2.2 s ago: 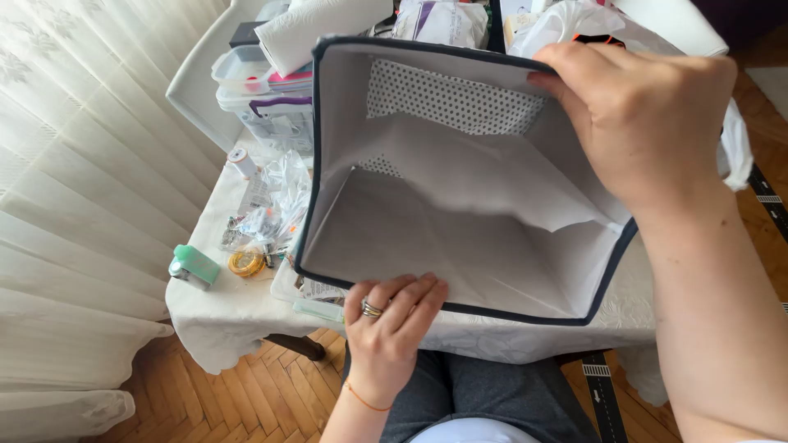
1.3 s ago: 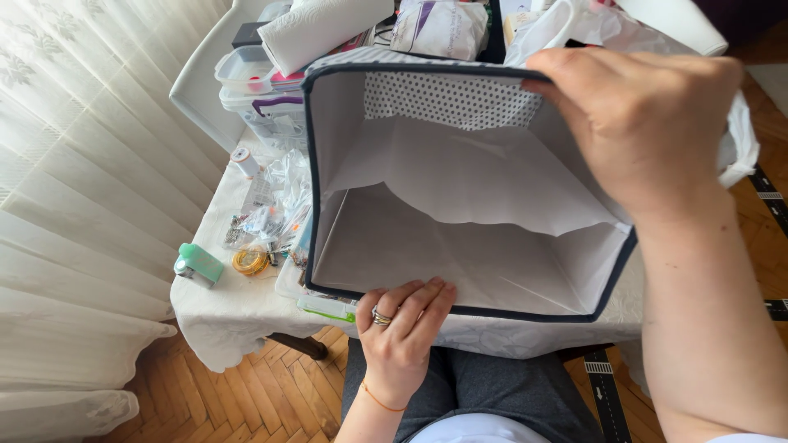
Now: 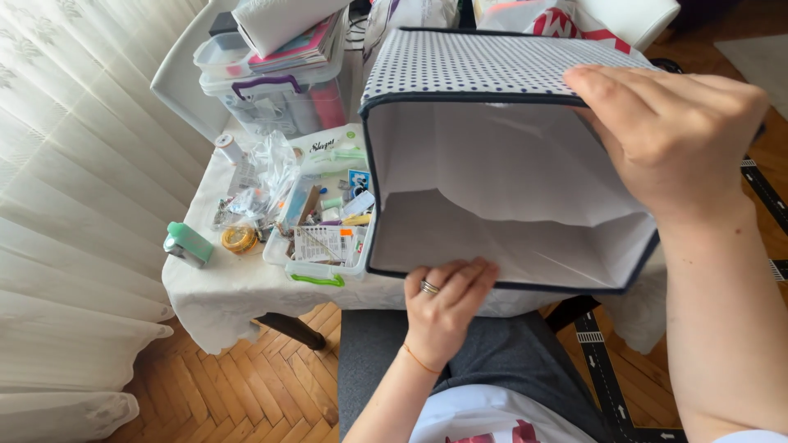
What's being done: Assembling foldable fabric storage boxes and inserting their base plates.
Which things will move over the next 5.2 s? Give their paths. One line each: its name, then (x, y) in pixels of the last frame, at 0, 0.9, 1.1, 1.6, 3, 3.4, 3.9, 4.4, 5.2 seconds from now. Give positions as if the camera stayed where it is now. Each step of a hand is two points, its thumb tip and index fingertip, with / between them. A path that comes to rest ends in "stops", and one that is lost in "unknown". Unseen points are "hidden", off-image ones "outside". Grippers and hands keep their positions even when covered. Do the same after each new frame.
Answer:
polka-dot fabric organizer box: (505, 166) (491, 173) (488, 173) (493, 166) (495, 190) stops
navy-edged cardboard base plate: hidden hidden hidden hidden (533, 115) (540, 67) (528, 104) (547, 192) (517, 208)
white BIM shopping bag: (554, 22) (554, 22) (554, 22) (554, 22) (554, 22) (574, 19) (563, 77) stops
left hand: (480, 287)/(492, 264) (478, 297)/(457, 277) (415, 220)/(363, 204) (368, 216)/(354, 196) (516, 166)/(542, 146) (530, 84)/(527, 81) (544, 118)/(540, 107) (540, 209)/(532, 193) (503, 246)/(497, 232)
right hand: (604, 86)/(589, 84) (503, 189)/(489, 166) (500, 186)/(491, 171) (515, 193)/(505, 183) (564, 141)/(556, 112) (578, 72)/(578, 71) (555, 107)/(550, 88) (545, 136)/(541, 127) (472, 130)/(462, 102)

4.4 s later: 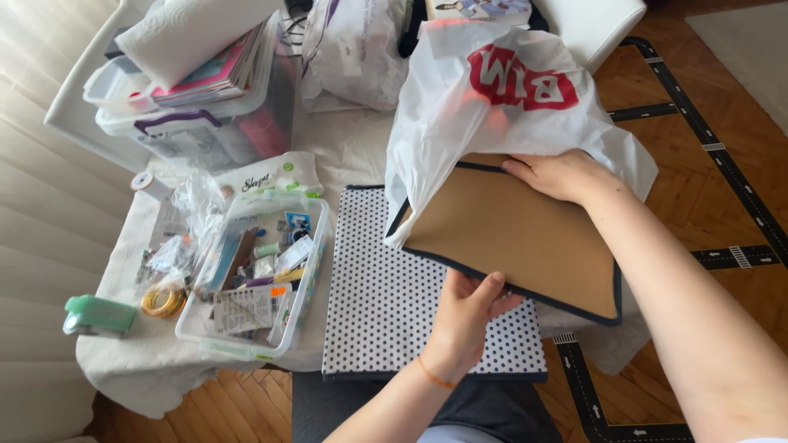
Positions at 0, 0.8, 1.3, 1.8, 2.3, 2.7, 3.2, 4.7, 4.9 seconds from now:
polka-dot fabric organizer box: (412, 293) (412, 293) (412, 293) (481, 263) (421, 235) (399, 247) (433, 296) (403, 324) (412, 331)
navy-edged cardboard base plate: (511, 240) (472, 275) (364, 321) (278, 343) (317, 352) (312, 404) (219, 396) (391, 344) (416, 287)
left hand: (499, 273)/(492, 248) (457, 323)/(452, 299) (238, 442)/(227, 379) outside/(176, 432) outside/(195, 442) outside outside (360, 382)/(366, 353) (393, 329)/(404, 296)
right hand: (509, 168)/(506, 153) (423, 170)/(411, 136) (478, 313)/(460, 286) (462, 353)/(463, 322) (472, 242)/(478, 224) (446, 253)/(454, 232) (473, 198)/(486, 205) (445, 262)/(438, 217) (462, 269)/(448, 227)

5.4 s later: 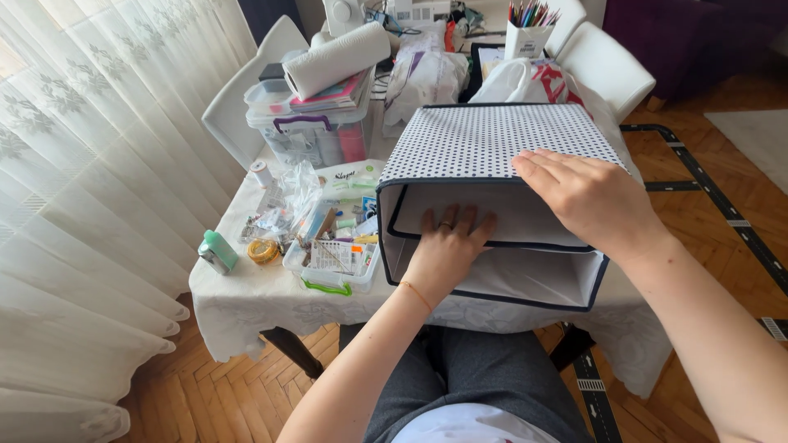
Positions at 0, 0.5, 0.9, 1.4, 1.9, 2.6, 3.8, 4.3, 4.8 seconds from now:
polka-dot fabric organizer box: (492, 197) (498, 202) (490, 206) (494, 216) (466, 204) (473, 178) (491, 141) (578, 201) (578, 201)
navy-edged cardboard base plate: (492, 219) (495, 241) (486, 257) (495, 188) stops
white BIM shopping bag: (542, 86) (542, 86) (542, 86) (542, 86) (542, 86) (630, 32) (711, 90) outside outside
clear plastic packaging bag: (550, 173) (550, 173) (550, 173) (550, 173) (550, 173) (550, 173) (550, 173) (704, 276) (744, 433)
left hand: (479, 245)/(490, 215) (495, 266)/(496, 226) (493, 283)/(485, 241) (397, 249)/(372, 232) (366, 233)/(365, 239) (365, 217)/(360, 208) (420, 174)/(396, 165) (715, 314)/(755, 305) (713, 434)/(732, 433)
right hand: (539, 178)/(521, 158) (533, 216)/(516, 194) (528, 259)/(525, 212) (601, 269)/(577, 257) (570, 192)/(595, 140) (630, 125)/(622, 117) (702, 210)/(700, 195) outside outside

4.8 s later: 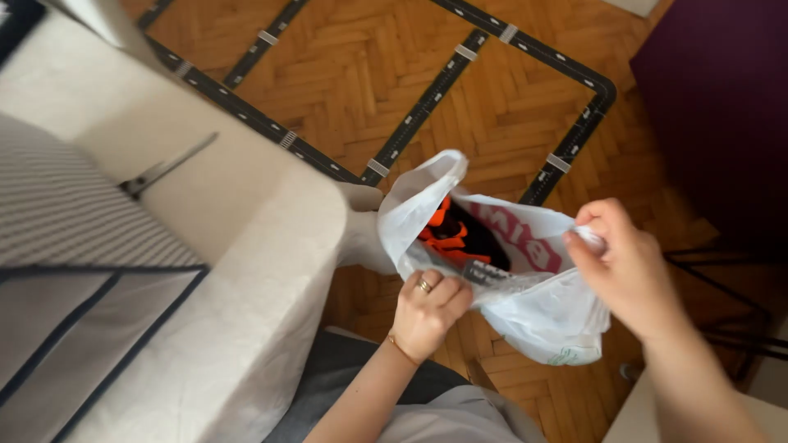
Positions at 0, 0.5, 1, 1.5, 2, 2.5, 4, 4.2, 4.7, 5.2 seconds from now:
white BIM shopping bag: (499, 265) (493, 199) (457, 219) (385, 230) (385, 230) (385, 230) (385, 230) (385, 230) hidden hidden
navy-edged cardboard base plate: hidden hidden (477, 273) (520, 280) (479, 222) (476, 214) (292, 332) (256, 408) outside outside
clear plastic packaging bag: (474, 273) (483, 263) (474, 271) (522, 281) (476, 223) (477, 220) (300, 250) (253, 344) (204, 419) outside
left hand: (460, 301)/(467, 291) (454, 299)/(462, 288) (448, 281)/(456, 275) (457, 238)/(450, 236) (451, 212)/(445, 213) (445, 258)/(425, 192) outside outside outside outside
right hand: (566, 240)/(579, 226) (560, 249)/(559, 242) (524, 262)/(514, 255) (534, 268)/(519, 247) (495, 240)/(502, 186) (524, 216)/(510, 196) (444, 320)/(393, 239) (395, 393)/(327, 274) outside outside

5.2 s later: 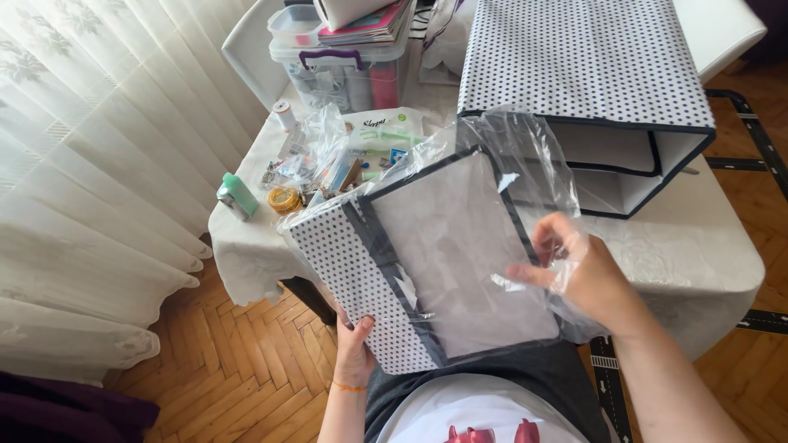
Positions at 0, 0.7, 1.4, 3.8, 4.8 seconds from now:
navy-edged cardboard base plate: (462, 256) (441, 224) outside (599, 280) (706, 245)
clear plastic packaging bag: (449, 246) (438, 216) (372, 219) (270, 285) (261, 272)
folded polka-dot fabric drawer: (357, 289) (381, 298) (338, 295) (274, 286) (275, 286)
folded polka-dot fabric drawer: hidden hidden (605, 144) (441, 284) (441, 284)
white paper product sheet: hidden hidden (502, 155) (284, 222) (286, 226)
left hand: (370, 320)/(361, 288) (354, 307)/(377, 283) (305, 302)/(324, 280) (267, 274)/(254, 251) (271, 280)/(258, 254)
right hand: (505, 280)/(527, 249) (491, 207)/(486, 163) outside (603, 358)/(578, 322) outside/(776, 343)

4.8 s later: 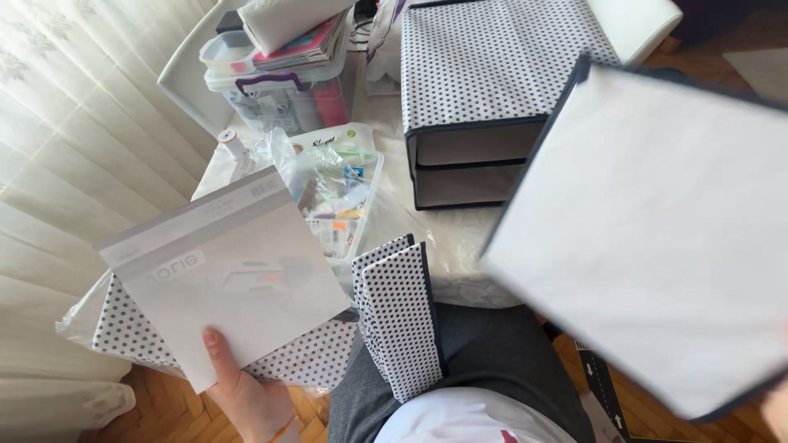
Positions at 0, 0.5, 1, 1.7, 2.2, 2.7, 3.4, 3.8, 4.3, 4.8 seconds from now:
polka-dot fabric organizer box: (486, 98) (486, 98) (486, 98) (486, 98) (486, 98) (533, 85) (524, 93) (532, 83) stops
navy-edged cardboard base plate: (659, 234) (545, 329) (551, 288) (537, 232) (537, 228) (549, 238) (589, 265) (586, 259) (576, 250) (567, 235)
clear plastic packaging bag: (203, 326) (232, 312) (219, 313) (256, 286) (329, 233) (336, 206) stops
folded polka-dot fabric drawer: (222, 338) (239, 325) (232, 325) (270, 296) (341, 232) (373, 187) stops
white paper product sheet: (228, 273) (245, 263) (242, 262) (277, 230) (350, 147) (393, 151) stops
left hand: (211, 336)/(200, 307) (226, 321)/(215, 295) (224, 320)/(210, 294) (247, 299)/(240, 273) (300, 179)/(282, 186) (445, 161)/(415, 131) (466, 193)/(468, 170) (483, 162)/(493, 132) (513, 101)/(512, 100) (485, 127)/(480, 123)
right hand: (759, 321)/(734, 322) (638, 402)/(626, 383) (620, 345)/(615, 323) (559, 290)/(551, 296) (562, 285)/(553, 284) (564, 297)/(559, 300) (602, 328)/(597, 314) (597, 324)/(589, 314) (585, 317)/(575, 316) (567, 295)/(559, 294)

